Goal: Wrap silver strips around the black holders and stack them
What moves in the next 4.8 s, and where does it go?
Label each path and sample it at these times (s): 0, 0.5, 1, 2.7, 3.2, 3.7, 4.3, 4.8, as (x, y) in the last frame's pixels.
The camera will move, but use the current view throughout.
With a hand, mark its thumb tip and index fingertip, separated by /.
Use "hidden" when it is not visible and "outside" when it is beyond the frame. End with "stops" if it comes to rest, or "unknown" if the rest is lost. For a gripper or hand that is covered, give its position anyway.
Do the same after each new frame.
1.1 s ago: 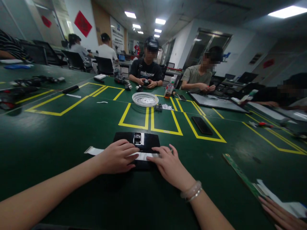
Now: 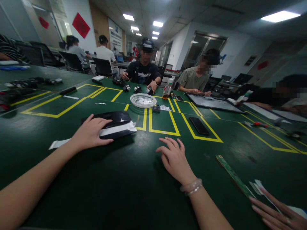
black plastic holder plate: (108, 125) (72, 123) (29, 121) (27, 125) (27, 126) (122, 135) (134, 149) (132, 149)
silver flexible strip: (100, 133) (71, 129) (37, 125) (186, 137) (186, 138) (185, 137) (162, 109) (123, 157)
right hand: (164, 153)/(157, 153) (164, 153)/(160, 155) (167, 154)/(163, 155) (189, 134)/(188, 133) (187, 139)/(184, 137) (187, 137)/(184, 135) (161, 148)/(156, 142) (152, 163)/(143, 159)

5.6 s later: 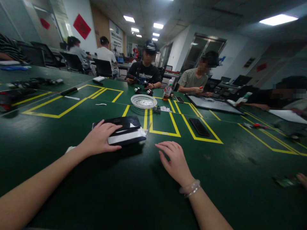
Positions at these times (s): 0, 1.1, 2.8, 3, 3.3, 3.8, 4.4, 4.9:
black plastic holder plate: (118, 131) (36, 125) hidden hidden (108, 122) (137, 150) stops
silver flexible strip: (110, 140) (51, 125) (188, 131) (187, 138) (185, 136) (176, 125) (123, 157) (126, 157)
left hand: (120, 146)/(122, 127) (66, 124)/(50, 125) unknown
right hand: (161, 152)/(156, 147) (160, 155)/(155, 153) (189, 140)/(184, 138) (188, 143)/(185, 140) (186, 140)/(184, 136) (174, 140)/(174, 131) (158, 164)/(145, 159) (158, 161)/(146, 157)

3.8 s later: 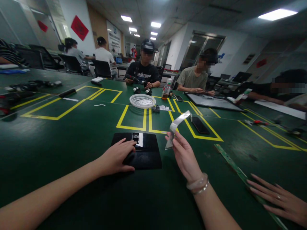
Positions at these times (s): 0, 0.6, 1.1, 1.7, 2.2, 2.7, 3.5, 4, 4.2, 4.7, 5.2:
black plastic holder plate: (136, 150) (133, 149) (134, 149) (114, 123) (29, 121) (28, 130) (28, 130) (30, 129) (49, 128) (104, 124) (135, 151)
silver flexible strip: (175, 124) (122, 157) (125, 157) (105, 134) (43, 124) (76, 134) (129, 151) (152, 131) (167, 124) (180, 135) (167, 122)
left hand: (131, 169)/(135, 153) (133, 168)/(136, 161) (133, 168)/(139, 150) (115, 139)/(113, 124) (60, 125)/(48, 137) unknown
right hand: (173, 139)/(173, 130) (158, 163)/(145, 159) (158, 161)/(146, 156) (160, 153)/(152, 148) (159, 155)/(152, 151) (158, 155)/(152, 152) (149, 164)/(146, 161) (165, 145)/(164, 141) (180, 136)/(179, 134) (181, 135)/(178, 133) (168, 141)/(165, 135)

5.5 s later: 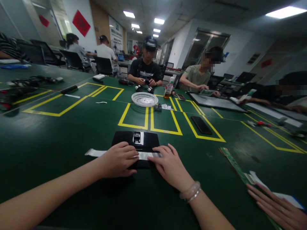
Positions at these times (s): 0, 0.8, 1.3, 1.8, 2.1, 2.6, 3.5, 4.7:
black plastic holder plate: (135, 148) (127, 135) (47, 119) (39, 124) (39, 124) (39, 124) (50, 123) (134, 146)
silver flexible strip: (125, 155) (117, 142) (55, 122) (62, 122) (66, 122) (133, 151) (179, 133) (128, 152)
left hand: (135, 170)/(139, 161) (124, 151)/(129, 133) (70, 122)/(60, 119) unknown
right hand: (157, 161)/(147, 158) (161, 157)/(154, 156) (160, 156)/(154, 155) (160, 156)/(154, 156) (159, 156)/(152, 155) (151, 165)/(148, 159) (183, 135)/(175, 133) (153, 162)/(148, 158)

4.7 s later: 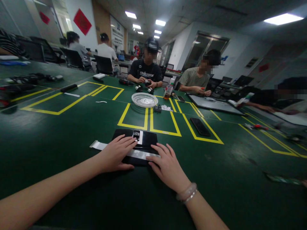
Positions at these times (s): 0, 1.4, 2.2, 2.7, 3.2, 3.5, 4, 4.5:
black plastic holder plate: (134, 146) (38, 124) (38, 124) (52, 122) (61, 121) (115, 131) (133, 146) (132, 144)
silver flexible strip: (128, 152) hidden (131, 154) (156, 128) (173, 139) (174, 137) (170, 131) (122, 149)
right hand: (152, 162)/(147, 158) (156, 159)/(152, 154) (152, 167)/(150, 163) (171, 140)/(168, 139) (175, 140)/(172, 138) (176, 139)/(173, 136) (171, 140)/(170, 133) (150, 164)/(143, 154)

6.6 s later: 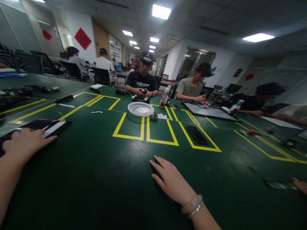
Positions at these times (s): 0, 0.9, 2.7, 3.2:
black plastic holder plate: (31, 134) (25, 137) hidden (129, 160)
silver flexible strip: (45, 134) (51, 135) (175, 148) (174, 145)
left hand: (58, 135)/(44, 138) (60, 136)/(53, 140) unknown
right hand: (153, 175)/(150, 162) (153, 175)/(149, 161) (176, 151)/(173, 147) (177, 148)/(176, 142)

